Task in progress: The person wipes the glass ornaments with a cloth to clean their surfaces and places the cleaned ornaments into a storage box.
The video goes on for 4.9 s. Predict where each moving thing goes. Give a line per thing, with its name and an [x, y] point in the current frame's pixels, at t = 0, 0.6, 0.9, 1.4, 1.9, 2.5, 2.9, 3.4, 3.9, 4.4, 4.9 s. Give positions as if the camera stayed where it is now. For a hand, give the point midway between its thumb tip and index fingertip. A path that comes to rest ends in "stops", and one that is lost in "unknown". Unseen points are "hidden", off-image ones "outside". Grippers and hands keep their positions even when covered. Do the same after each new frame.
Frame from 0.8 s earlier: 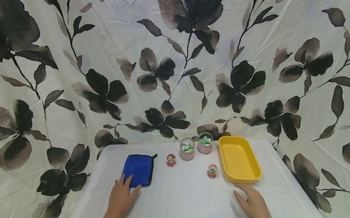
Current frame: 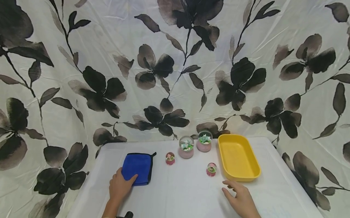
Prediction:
blue cloth with black trim: [137, 169] [137, 169] [139, 168] [140, 167] [142, 163] [146, 164] [145, 167] [145, 167] [150, 168] [157, 166] [171, 166]
small snow globe with pink base: [211, 170] [211, 170] [211, 170] [211, 170] [212, 169] [210, 169] [206, 169] [198, 167] [196, 164] [190, 166] [183, 165]
left hand: [124, 170] [129, 166] [132, 167] [132, 164] [136, 161] [138, 161] [135, 160] [133, 160] [138, 159] [147, 155] [163, 154]
right hand: [217, 184] [210, 183] [209, 180] [206, 173] [206, 171] [204, 170] [200, 170] [194, 168] [193, 164] [187, 165] [183, 165]

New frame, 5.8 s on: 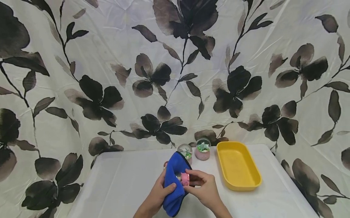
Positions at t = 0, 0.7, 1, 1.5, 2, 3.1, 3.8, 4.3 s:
blue cloth with black trim: [175, 183] [177, 186] [177, 186] [177, 189] stops
small snow globe with pink base: [183, 179] [186, 180] [186, 181] [186, 184] [183, 185] [186, 186] [181, 181] [184, 180]
left hand: [169, 169] [177, 176] [177, 179] [177, 183] [174, 181] [177, 186] [173, 177] [175, 177]
right hand: [180, 176] [183, 179] [183, 178] [183, 182] [180, 184] [182, 184] [178, 183] [181, 180]

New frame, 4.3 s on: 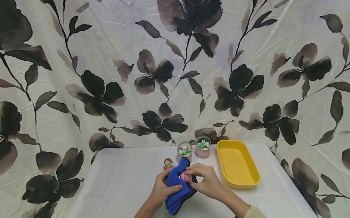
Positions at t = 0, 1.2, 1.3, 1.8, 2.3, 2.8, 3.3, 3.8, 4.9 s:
blue cloth with black trim: [178, 187] [175, 179] [175, 179] [174, 179] [176, 182] [180, 184] [178, 184] [179, 181] [173, 192]
small snow globe with pink base: [185, 177] [185, 176] [186, 176] [184, 174] [180, 174] [190, 179] [188, 182] [187, 177] [182, 186]
left hand: [176, 174] [174, 175] [175, 176] [174, 174] [173, 171] [179, 175] [178, 179] [175, 173] [174, 183]
right hand: [182, 177] [181, 173] [182, 172] [178, 174] [178, 180] [186, 179] [185, 177] [185, 177] [178, 187]

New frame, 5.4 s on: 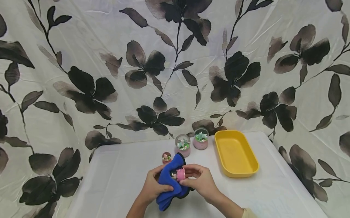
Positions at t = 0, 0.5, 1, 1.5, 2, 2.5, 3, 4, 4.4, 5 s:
blue cloth with black trim: [171, 182] [171, 182] [174, 182] [169, 178] [170, 174] [171, 175] [170, 175] [172, 176] [175, 176] [174, 179]
small snow globe with pink base: [178, 174] [180, 177] [183, 178] [180, 175] [179, 166] [180, 165] [186, 161] [185, 165] [185, 168] [182, 172]
left hand: [169, 172] [169, 173] [172, 178] [169, 174] [167, 166] [168, 166] [164, 165] [165, 166] [169, 165] [171, 166]
right hand: [176, 173] [178, 174] [180, 174] [177, 170] [178, 164] [180, 166] [180, 160] [179, 163] [179, 167] [177, 173]

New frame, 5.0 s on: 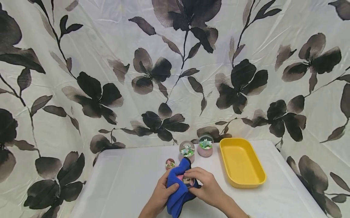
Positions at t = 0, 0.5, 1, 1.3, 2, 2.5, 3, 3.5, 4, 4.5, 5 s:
blue cloth with black trim: [178, 187] [178, 191] [177, 190] [176, 190] [178, 194] [180, 194] [180, 193] [179, 193] [180, 194] stops
small snow globe with pink base: [186, 180] [186, 181] [186, 182] [183, 184] [186, 187] [189, 187] [187, 186] [187, 187] stops
left hand: [175, 173] [175, 175] [175, 179] [173, 178] [175, 183] [178, 183] [177, 182] [178, 184] [176, 182] [179, 183] [178, 184]
right hand: [181, 181] [182, 182] [181, 181] [180, 183] [182, 187] [185, 187] stops

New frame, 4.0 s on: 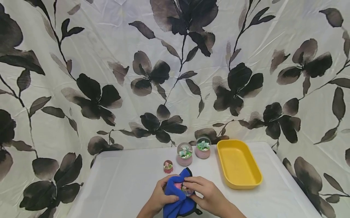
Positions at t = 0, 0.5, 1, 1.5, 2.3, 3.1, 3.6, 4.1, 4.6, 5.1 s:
small snow globe with pink base: [185, 188] [186, 187] [186, 188] [184, 188] [182, 187] [185, 187] [199, 179] [215, 161] [222, 145] [225, 142]
right hand: [181, 188] [183, 187] [183, 187] [179, 187] [179, 188] [182, 183] [195, 173] [210, 155] [217, 140] [220, 135]

